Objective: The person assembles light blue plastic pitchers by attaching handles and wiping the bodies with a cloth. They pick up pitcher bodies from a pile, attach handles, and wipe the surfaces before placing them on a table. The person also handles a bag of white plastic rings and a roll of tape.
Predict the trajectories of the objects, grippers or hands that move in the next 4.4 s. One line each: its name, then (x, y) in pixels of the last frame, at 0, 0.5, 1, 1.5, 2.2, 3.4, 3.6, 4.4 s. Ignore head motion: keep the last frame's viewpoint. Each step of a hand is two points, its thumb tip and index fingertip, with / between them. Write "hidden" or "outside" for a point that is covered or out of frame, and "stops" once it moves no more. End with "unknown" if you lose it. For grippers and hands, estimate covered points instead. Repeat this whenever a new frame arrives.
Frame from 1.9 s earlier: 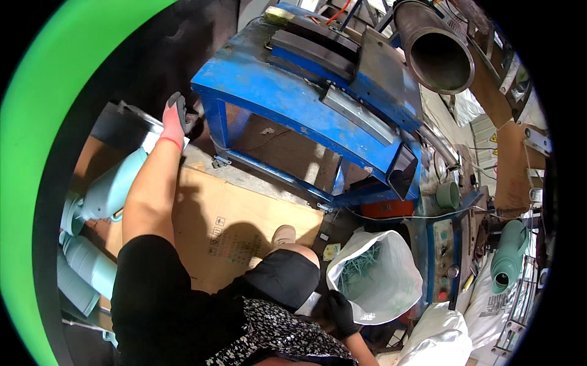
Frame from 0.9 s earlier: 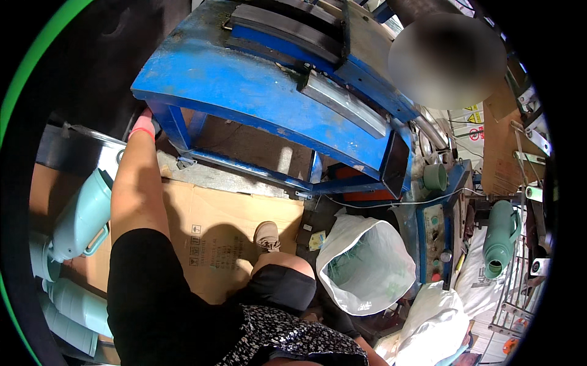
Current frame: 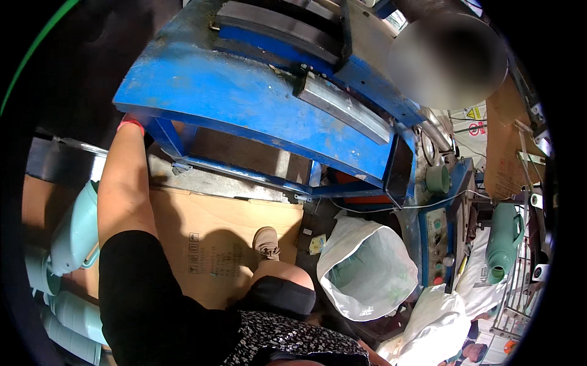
metal foot switch with black cable: hidden hidden (137, 29) outside (253, 244) (244, 254) stops
left hand: (145, 86)/(155, 84) (114, 76)/(123, 70) unknown
right hand: (322, 325)/(320, 316) (319, 321)/(317, 312) (309, 320)/(308, 314) (302, 333)/(302, 328) (306, 334)/(306, 327) (308, 331)/(309, 322) (309, 331)/(311, 322) (304, 334)/(303, 327)

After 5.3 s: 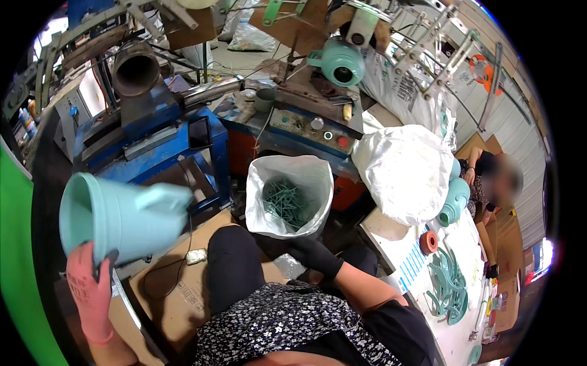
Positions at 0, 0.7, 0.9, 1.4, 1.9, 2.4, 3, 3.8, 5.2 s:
light blue pitcher body: (124, 218) (320, 216) (317, 208) (302, 201) (302, 210) (300, 208) (305, 233) (312, 264) (328, 278)
white plastic ring: hidden hidden hidden hidden hidden hidden (385, 197) (350, 281) hidden
left hand: (104, 260)/(95, 246) (257, 196)/(267, 194) (259, 191)/(268, 189) (247, 190)/(255, 189) (263, 194)/(252, 184) (300, 223)/(297, 192) (315, 262)/(302, 198) (341, 299)/(352, 263) (338, 275)/(353, 256)
right hand: (291, 253)/(287, 242) (381, 233)/(384, 222) (370, 220)/(373, 209) (352, 201)/(360, 199) (343, 208)/(345, 212) (343, 206)/(341, 196) (386, 195)/(384, 185) (352, 296)/(353, 290) (352, 317)/(350, 315)

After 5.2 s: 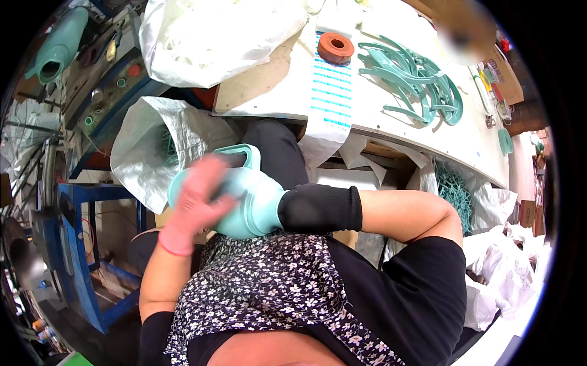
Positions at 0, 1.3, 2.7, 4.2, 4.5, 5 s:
light blue pitcher body: (234, 201) (230, 202) (166, 192) (175, 222) (168, 218) (184, 199)
blue and white barcode sticker: hidden hidden (217, 124) (156, 241) (140, 247) hidden
left hand: (230, 199)/(225, 167) (172, 181)/(176, 181) (113, 131)/(113, 114) (125, 280)/(112, 275) (121, 281)/(104, 271) (173, 228)/(115, 202)
right hand: (292, 224)/(291, 221) (296, 214)/(292, 206) (237, 121)/(221, 91) (263, 197)/(258, 181) (270, 162)/(255, 165) (285, 115)/(276, 93)

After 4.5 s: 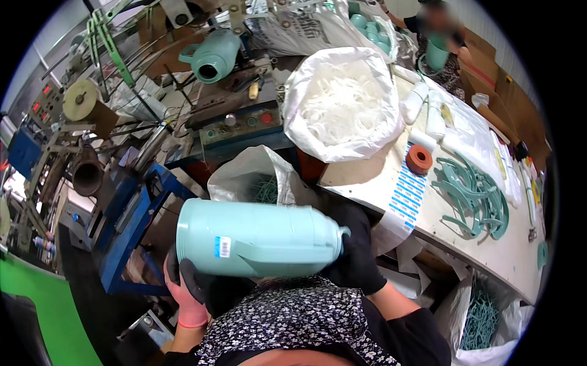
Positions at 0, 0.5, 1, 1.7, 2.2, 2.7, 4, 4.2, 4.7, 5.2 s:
light blue pitcher body: (259, 239) (288, 230) (276, 208) (261, 244) (218, 259) (233, 270) (220, 242) (214, 241) (271, 198) (467, 104)
curved light blue handle: hidden hidden hidden (247, 214) (278, 142) (238, 140) (248, 159) (248, 153) (298, 200) hidden
left hand: (188, 260)/(177, 245) (257, 248)/(224, 205) (244, 237)/(206, 189) (258, 277)/(259, 233) (233, 280)/(199, 257) (244, 310)/(214, 293) (244, 203)/(241, 184) (235, 197)/(226, 178) (224, 216)/(220, 200) (232, 217)/(231, 207)
right hand: (348, 233)/(336, 232) (371, 200)/(370, 183) (449, 160)/(452, 157) (296, 236)/(278, 209) (321, 162)/(306, 163) (268, 192)/(259, 191) (272, 264)/(260, 220) (277, 256)/(270, 212) (387, 196)/(391, 176) (491, 145)/(491, 154)

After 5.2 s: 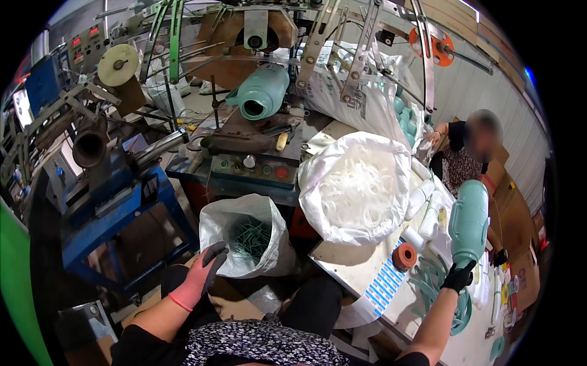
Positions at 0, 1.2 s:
light blue pitcher body: (469, 222) (458, 218)
left hand: (222, 257)/(224, 246) (186, 270)/(181, 260)
right hand: (475, 261)/(472, 267) (243, 293)/(239, 284)

